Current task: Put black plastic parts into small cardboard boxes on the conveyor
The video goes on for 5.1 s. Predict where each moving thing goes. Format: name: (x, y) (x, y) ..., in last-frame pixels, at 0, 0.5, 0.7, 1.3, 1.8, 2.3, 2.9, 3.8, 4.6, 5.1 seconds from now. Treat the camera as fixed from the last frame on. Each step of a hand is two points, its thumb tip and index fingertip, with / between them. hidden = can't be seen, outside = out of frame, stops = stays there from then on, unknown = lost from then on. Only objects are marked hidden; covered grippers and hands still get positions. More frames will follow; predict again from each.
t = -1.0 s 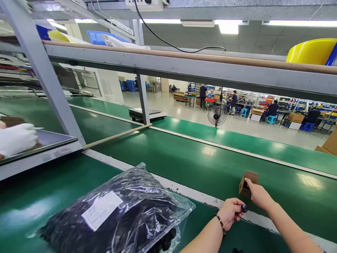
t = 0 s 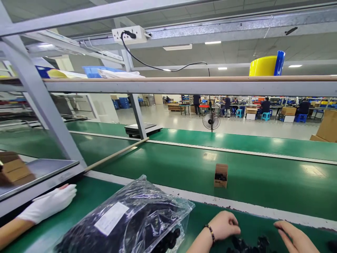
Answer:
round black plastic cap: hidden (240, 233) (240, 233) (237, 230) (239, 228) (238, 224) (238, 221) (237, 221) (240, 224) (235, 218)
left hand: (238, 232)/(238, 228) (239, 228)/(238, 233) (243, 227)/(237, 231) (245, 225)/(237, 229) (246, 224)/(236, 224) (244, 218)/(233, 222) (243, 215)/(233, 220) (241, 213)/(232, 219) (244, 217)/(235, 223) (237, 209)/(232, 218)
right hand: (277, 232)/(273, 226) (276, 232)/(273, 233) (275, 228)/(273, 232) outside outside outside outside outside (326, 240)/(310, 234) (310, 241)/(309, 242)

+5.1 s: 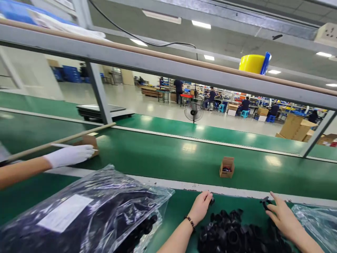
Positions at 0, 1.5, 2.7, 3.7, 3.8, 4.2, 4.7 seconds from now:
round black plastic cap: (212, 201) (202, 192) (199, 191) (185, 165) hidden hidden hidden
black plastic ring clamp: (266, 204) (200, 165) (209, 167) hidden hidden hidden hidden
small open cardboard box: (227, 168) (191, 163) (198, 165) (184, 161) stops
left hand: (214, 193)/(209, 202) (201, 184)/(200, 193) (198, 184)/(198, 192) (179, 162)/(182, 163) (179, 166)/(183, 168) (218, 218)/(222, 216) (216, 213)/(218, 211)
right hand: (266, 211)/(265, 212) (201, 169)/(200, 170) (214, 171)/(213, 173) (250, 201)/(244, 196) unknown

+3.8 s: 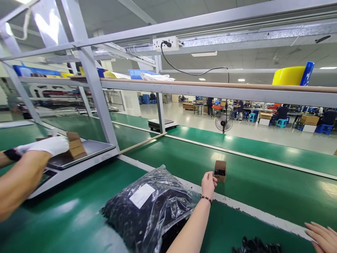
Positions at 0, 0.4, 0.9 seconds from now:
left hand: (213, 173)/(216, 175) (254, 241)/(257, 240) (251, 234)/(252, 232)

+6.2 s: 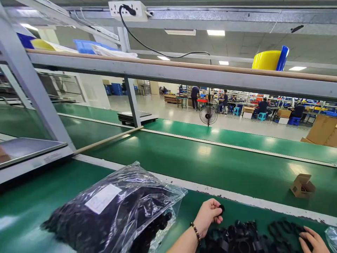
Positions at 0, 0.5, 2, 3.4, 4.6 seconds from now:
round black plastic cap: (221, 209) hidden (255, 176) hidden hidden

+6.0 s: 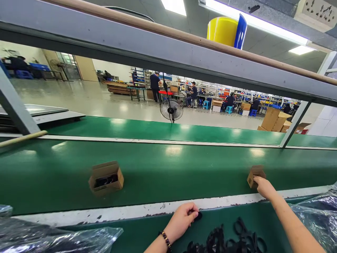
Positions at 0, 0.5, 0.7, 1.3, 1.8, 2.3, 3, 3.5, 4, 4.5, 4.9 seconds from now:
round black plastic cap: (198, 216) (198, 217) (198, 218) (226, 181) hidden hidden hidden hidden hidden hidden hidden
round black plastic cap: hidden hidden hidden hidden hidden hidden hidden (207, 227) (202, 215) (207, 220) (207, 217)
black plastic ring clamp: hidden hidden hidden hidden hidden hidden (237, 210) (234, 203) stops
left hand: (200, 214)/(197, 216) (200, 214)/(197, 216) (200, 214)/(197, 217) (224, 182)/(225, 184) (207, 213)/(208, 218) (218, 233)/(220, 236) (213, 232)/(213, 236) (214, 219)/(208, 221) (205, 214)/(204, 214) (206, 224)/(210, 224) (206, 217)/(207, 215)
right hand: (261, 185)/(252, 181) (251, 186)/(243, 178) (247, 187)/(240, 178) (254, 194)/(249, 189) (241, 201)/(244, 205) (238, 230)/(242, 229) (236, 212)/(238, 216) (235, 210)/(235, 210) stops

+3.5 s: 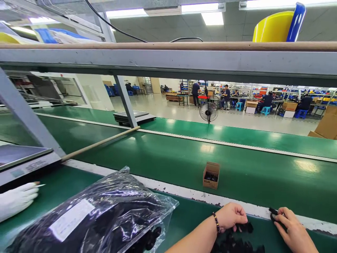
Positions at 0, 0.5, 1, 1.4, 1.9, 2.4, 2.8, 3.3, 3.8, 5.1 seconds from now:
round black plastic cap: (243, 226) (238, 212) (243, 219) (242, 216) (241, 210) (240, 208) (240, 209) (252, 222) (252, 222) hidden
black plastic ring clamp: (274, 214) (273, 213) (274, 214) (274, 214) (274, 214) (273, 213) (273, 214) (260, 214) (259, 217) (263, 213)
left hand: (251, 221)/(244, 220) (241, 212)/(239, 212) (242, 223)/(246, 225) (242, 216)/(243, 214) (243, 208)/(239, 207) (242, 208)/(238, 206) (242, 209)/(238, 205) (254, 224)/(250, 220) (256, 226)/(253, 221) (247, 219)/(250, 214)
right hand: (275, 222)/(275, 222) (276, 221)/(275, 223) (276, 222)/(275, 223) (276, 221)/(275, 222) (276, 221)/(275, 221) (276, 220)/(275, 221) (276, 221)/(275, 221) (267, 224)/(261, 215) (261, 225)/(263, 233) (264, 217)/(266, 223)

